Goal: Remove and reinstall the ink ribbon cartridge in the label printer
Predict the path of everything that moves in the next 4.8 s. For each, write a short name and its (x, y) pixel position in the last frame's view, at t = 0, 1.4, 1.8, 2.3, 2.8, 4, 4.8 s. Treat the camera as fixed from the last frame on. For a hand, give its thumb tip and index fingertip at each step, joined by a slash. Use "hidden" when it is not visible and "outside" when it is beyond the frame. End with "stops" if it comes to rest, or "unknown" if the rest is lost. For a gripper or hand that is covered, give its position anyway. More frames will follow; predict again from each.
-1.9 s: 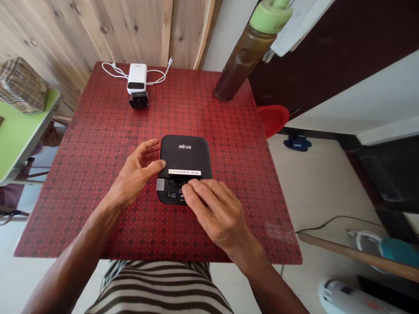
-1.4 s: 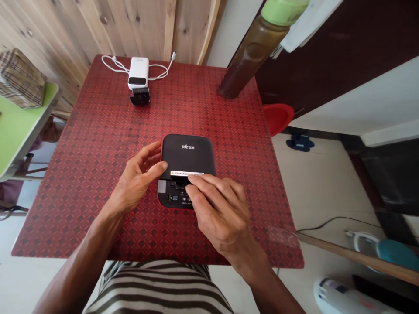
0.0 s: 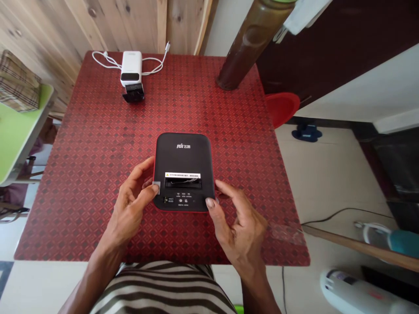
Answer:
black ribbon roll with white core: hidden hidden (177, 167) (254, 145) (212, 158) stops
black ribbon roll with white core: hidden hidden hidden (215, 203) (215, 203) (266, 211) (177, 169)
left hand: (161, 181)/(159, 159) (155, 183)/(157, 163) (154, 184)/(156, 163) (151, 183)/(155, 162) (150, 182)/(155, 162) (150, 182)/(156, 162) (155, 184)/(158, 165)
right hand: (211, 198)/(213, 184) (180, 166)/(174, 166) (183, 167)/(176, 168) (244, 144)/(260, 146) (203, 162)/(212, 159) (256, 216)/(250, 203) (183, 172)/(177, 168)

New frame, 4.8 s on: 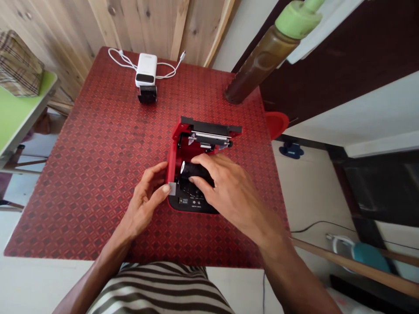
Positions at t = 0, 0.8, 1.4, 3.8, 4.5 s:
left hand: (171, 184)/(170, 166) (171, 183)/(171, 165) (171, 183)/(170, 166) (167, 117)/(173, 123) (184, 169)/(177, 148)
right hand: (194, 174)/(189, 171) (192, 168)/(189, 170) (195, 181)/(192, 196) (218, 183)/(202, 186) (220, 199)/(202, 194)

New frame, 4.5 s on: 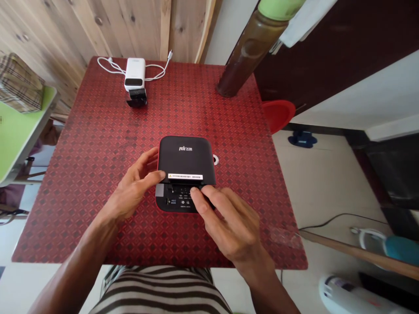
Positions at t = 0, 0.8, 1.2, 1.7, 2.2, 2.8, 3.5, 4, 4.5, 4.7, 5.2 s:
black ribbon roll with white core: (215, 160) (215, 160) (215, 160) (215, 160) (215, 160) (215, 160) (215, 160) (215, 160) (215, 160) (214, 160) (249, 160)
black ribbon roll with white core: hidden hidden hidden (182, 169) (182, 169) (177, 168) (265, 176) (215, 196) stops
left hand: (169, 170)/(166, 149) (160, 176)/(160, 157) (162, 184)/(160, 161) (164, 183)/(160, 160) (161, 185)/(159, 161) (161, 186)/(160, 164) (158, 185)/(158, 162) stops
right hand: (207, 198)/(189, 193) (205, 206)/(218, 180) (208, 207)/(220, 184) (205, 207)/(222, 184) (201, 175)/(187, 173) (180, 157)/(171, 159) (240, 177)/(254, 169) (208, 201)/(210, 191) (222, 175)/(223, 166) (205, 167)/(208, 158) (236, 169)/(245, 157)

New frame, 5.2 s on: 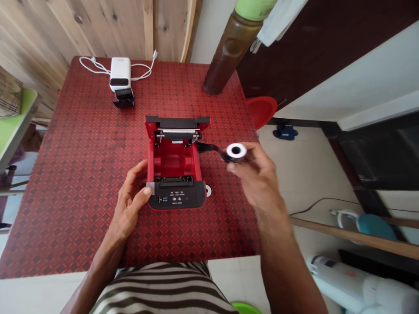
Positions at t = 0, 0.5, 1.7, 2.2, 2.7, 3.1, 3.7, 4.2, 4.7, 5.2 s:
black ribbon roll with white core: (234, 154) (175, 169) (166, 168) (170, 165) (173, 168) (174, 170) hidden hidden hidden hidden
left hand: (148, 185)/(148, 162) (151, 185)/(150, 163) (152, 185)/(151, 163) (151, 185)/(151, 163) (135, 118)/(149, 126) (151, 123)/(162, 136) (160, 170)/(154, 151) (159, 171)/(154, 153) (153, 184)/(151, 159) (155, 183)/(152, 159)
right hand: (223, 164)/(232, 151) (184, 173)/(174, 165) (185, 165)/(164, 168) (180, 176)/(172, 185) (185, 195)/(173, 196) (186, 197)/(174, 194) (183, 194)/(183, 182) (183, 196)/(186, 174) (201, 195)/(212, 175) (200, 197)/(210, 175)

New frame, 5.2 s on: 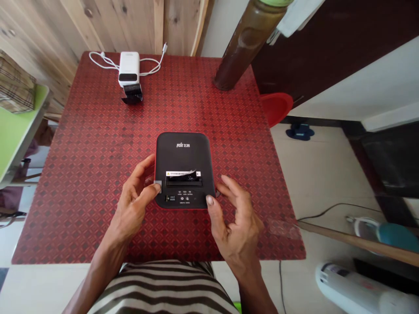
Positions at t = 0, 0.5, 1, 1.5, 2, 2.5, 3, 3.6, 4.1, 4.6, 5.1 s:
black ribbon roll with white core: hidden (183, 161) (177, 165) (178, 162) (176, 158) (246, 152) (220, 139) (211, 158) stops
black ribbon roll with white core: (216, 190) (216, 190) (216, 190) (216, 190) (216, 190) (216, 190) (216, 190) (216, 190) (216, 190) (216, 191) (229, 192)
left hand: (162, 181)/(159, 156) (161, 181)/(158, 157) (155, 180)/(157, 158) (155, 178)/(157, 159) (156, 179)/(157, 159) (153, 180)/(156, 159) stops
right hand: (208, 197)/(220, 175) (209, 197)/(219, 175) (184, 162)/(173, 158) (181, 160)/(172, 157) (182, 158)/(174, 159) (236, 160)/(241, 149) (210, 138)/(222, 136) (202, 163)/(201, 156) (210, 172)/(206, 151) (210, 203)/(215, 189) (216, 194)/(222, 185)

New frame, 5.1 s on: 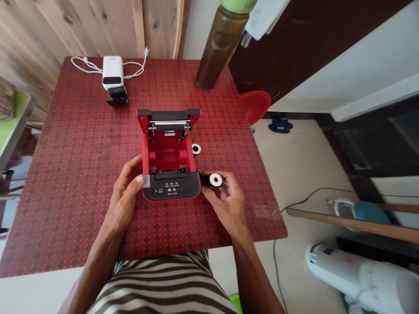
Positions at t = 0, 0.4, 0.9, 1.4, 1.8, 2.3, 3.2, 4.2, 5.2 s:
black ribbon roll with white core: (214, 181) (213, 184) (163, 169) (170, 169) (170, 164) (167, 165) (165, 161) stops
left hand: (141, 174)/(145, 156) (142, 174)/(145, 157) (151, 179)/(148, 178) (152, 186)/(150, 191) (158, 195)/(156, 204) (157, 201)/(162, 195) (122, 175)/(129, 174) (131, 175)/(136, 175) (130, 169)/(136, 165)
right hand: (203, 186)/(208, 177) (214, 198)/(206, 183) (151, 199)/(168, 169) (158, 204)/(172, 171) (163, 187)/(175, 165) (175, 167)/(166, 164) (173, 159)/(170, 162) (172, 158)/(169, 164) (172, 167)/(170, 171)

